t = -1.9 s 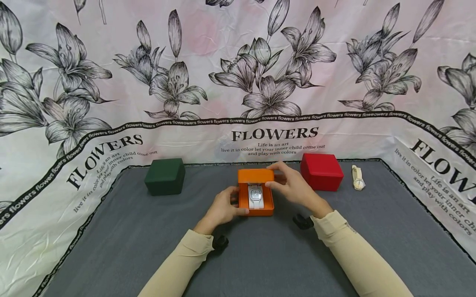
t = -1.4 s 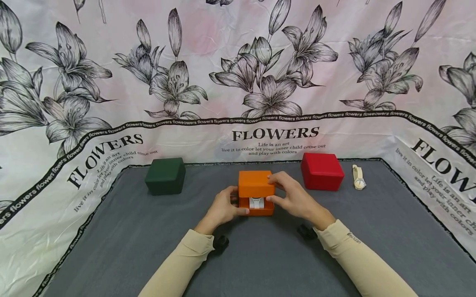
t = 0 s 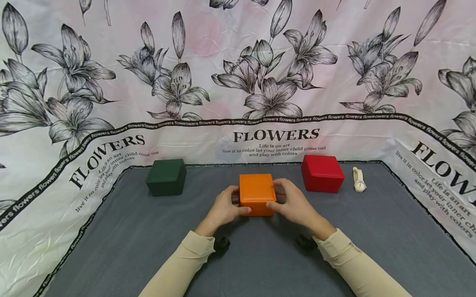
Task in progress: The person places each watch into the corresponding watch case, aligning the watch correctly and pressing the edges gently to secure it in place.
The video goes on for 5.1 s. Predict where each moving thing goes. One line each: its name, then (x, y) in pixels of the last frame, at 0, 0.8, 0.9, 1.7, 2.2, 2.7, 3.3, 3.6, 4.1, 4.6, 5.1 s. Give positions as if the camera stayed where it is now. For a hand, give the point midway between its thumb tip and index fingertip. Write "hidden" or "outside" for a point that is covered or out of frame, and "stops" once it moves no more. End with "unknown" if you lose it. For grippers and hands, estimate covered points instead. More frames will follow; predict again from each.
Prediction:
orange watch box: (257, 195) (253, 191) (251, 190) (240, 178) (237, 174) stops
left hand: (250, 197) (246, 191) (244, 190) (235, 175) (232, 171) (231, 172) (253, 177) (276, 182) (296, 179) (306, 175) (314, 175)
right hand: (272, 195) (269, 190) (266, 189) (255, 175) (252, 171) (254, 171) (288, 177) (299, 174) (321, 165) (334, 167) (338, 172)

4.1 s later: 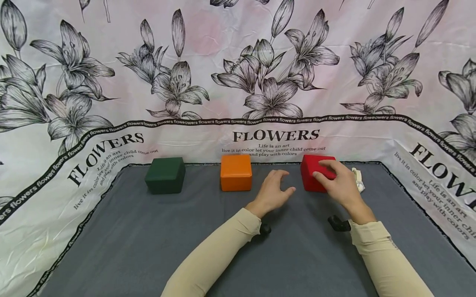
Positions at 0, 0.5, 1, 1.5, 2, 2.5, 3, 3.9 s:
red watch box: (318, 172) (321, 174) (323, 175) (323, 175) (314, 176) (301, 180) (292, 184) (292, 184)
left hand: (295, 180) (305, 177) (313, 176) (312, 175) (302, 176) (290, 180) (282, 185) (281, 188)
right hand: (320, 167) (334, 169) (337, 174) (338, 175) (327, 179) (315, 183) (306, 187) (307, 187)

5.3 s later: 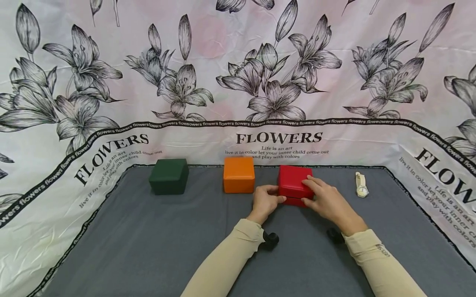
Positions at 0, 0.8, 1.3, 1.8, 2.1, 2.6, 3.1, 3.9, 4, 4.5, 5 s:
left hand: (286, 191) (286, 191) (286, 190) (285, 191) (286, 191) (286, 192) (286, 193) (296, 185) (297, 185) stops
right hand: (305, 190) (305, 192) (309, 186) (311, 166) (311, 159) (311, 153) (313, 153) (353, 170) (356, 172) (364, 181) (362, 183)

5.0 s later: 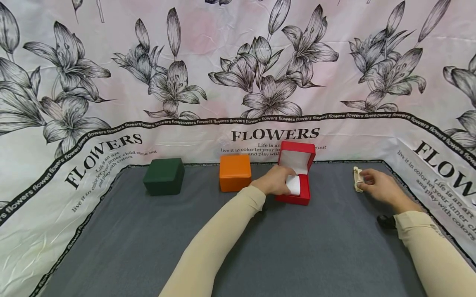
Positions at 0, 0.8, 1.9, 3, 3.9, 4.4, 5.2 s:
cream wristwatch with round dial: (358, 181) (357, 184) (335, 184) (282, 195) (277, 191) (275, 190) (276, 186)
white watch cushion: (293, 185) (293, 186) (296, 186) (282, 198) (274, 189) (272, 188) (271, 183)
left hand: (296, 184) (296, 185) (296, 185) (284, 194) (275, 187) stops
right hand: (359, 177) (358, 179) (339, 178) (293, 186) (284, 189) (284, 188) (286, 186)

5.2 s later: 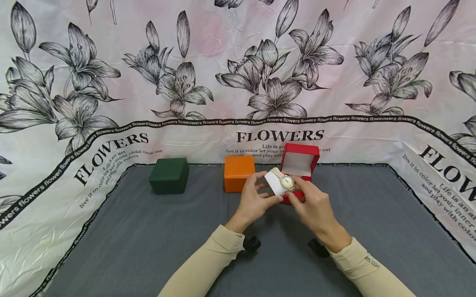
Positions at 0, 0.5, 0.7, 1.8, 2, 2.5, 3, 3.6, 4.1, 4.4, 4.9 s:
cream wristwatch with round dial: (286, 182) (281, 185) (284, 192) (287, 199) (286, 200) (285, 202) (287, 204) (285, 201) (285, 203) (284, 199) (283, 197)
white watch cushion: (277, 182) (275, 183) (278, 189) (281, 197) (280, 197) (281, 199) (284, 200) (281, 197) stops
left hand: (278, 184) (276, 183) (277, 187) (280, 196) stops
right hand: (291, 186) (291, 189) (291, 191) (289, 201) (288, 201) (287, 201) stops

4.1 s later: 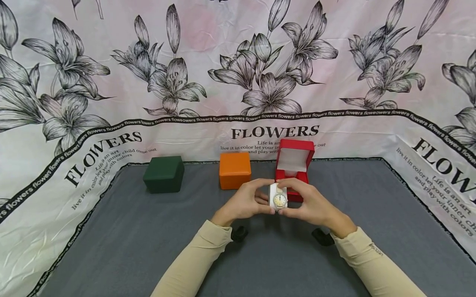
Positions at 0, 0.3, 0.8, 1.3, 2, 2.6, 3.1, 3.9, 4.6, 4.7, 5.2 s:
cream wristwatch with round dial: (280, 200) (279, 196) (278, 194) (280, 190) (279, 189) (284, 184) (294, 177) stops
white watch cushion: (277, 196) (276, 193) (276, 194) (278, 194) (279, 192) (284, 188) (294, 181) stops
left hand: (279, 196) (277, 193) (278, 193) (280, 192) (280, 191) (285, 186) (295, 180) stops
right hand: (282, 199) (281, 195) (279, 196) (282, 191) (282, 192) (290, 188) (298, 181) stops

